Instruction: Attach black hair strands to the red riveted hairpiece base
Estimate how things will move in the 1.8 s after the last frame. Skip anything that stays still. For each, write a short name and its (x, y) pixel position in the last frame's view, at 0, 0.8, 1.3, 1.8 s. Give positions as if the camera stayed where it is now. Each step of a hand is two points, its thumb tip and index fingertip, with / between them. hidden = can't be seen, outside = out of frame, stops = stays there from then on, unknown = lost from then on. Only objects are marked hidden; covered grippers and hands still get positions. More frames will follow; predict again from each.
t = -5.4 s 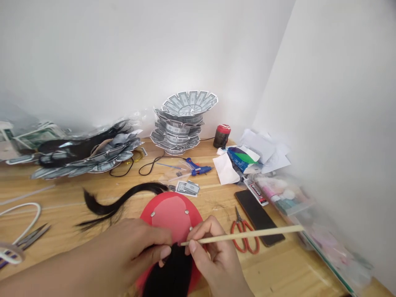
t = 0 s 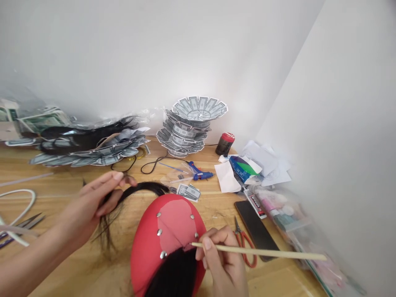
wooden-handled hair hook needle: (258, 252) (215, 270) (204, 272) (195, 274)
small bunch of black hair strands: (110, 196) (143, 210) (158, 243) (150, 225)
left hand: (125, 172)/(129, 182) (145, 206)/(147, 226) (155, 238)/(160, 253) (148, 223)/(152, 237)
right hand: (208, 234)/(207, 252) (203, 258)/(194, 249) unknown

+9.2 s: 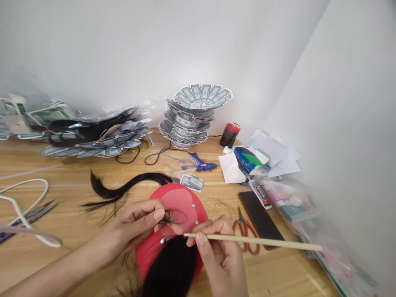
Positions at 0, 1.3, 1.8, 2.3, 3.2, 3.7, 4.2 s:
wooden-handled hair hook needle: (252, 241) (247, 226) (265, 233) (265, 247) (208, 255) (217, 255) (228, 256)
small bunch of black hair strands: hidden (167, 224) (112, 188) (136, 191) (160, 226) (160, 225) (154, 212)
right hand: (201, 231)/(198, 241) (208, 224)/(207, 245) (218, 221)/(216, 238) (242, 217)/(238, 213) (182, 248)/(183, 263) unknown

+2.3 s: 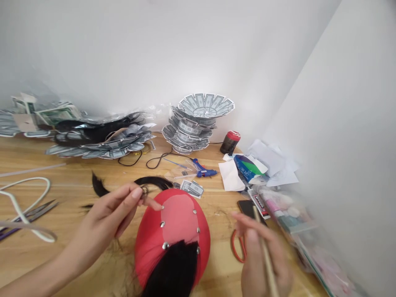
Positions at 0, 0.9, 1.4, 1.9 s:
wooden-handled hair hook needle: (266, 257) (208, 263) (218, 263) (229, 264)
small bunch of black hair strands: (142, 195) (164, 231) (164, 230) (159, 217)
left hand: (148, 196)/(141, 215) (164, 231)/(161, 251) (164, 230)/(166, 248) (162, 215)/(163, 231)
right hand: (244, 225)/(239, 221) (183, 255)/(183, 270) unknown

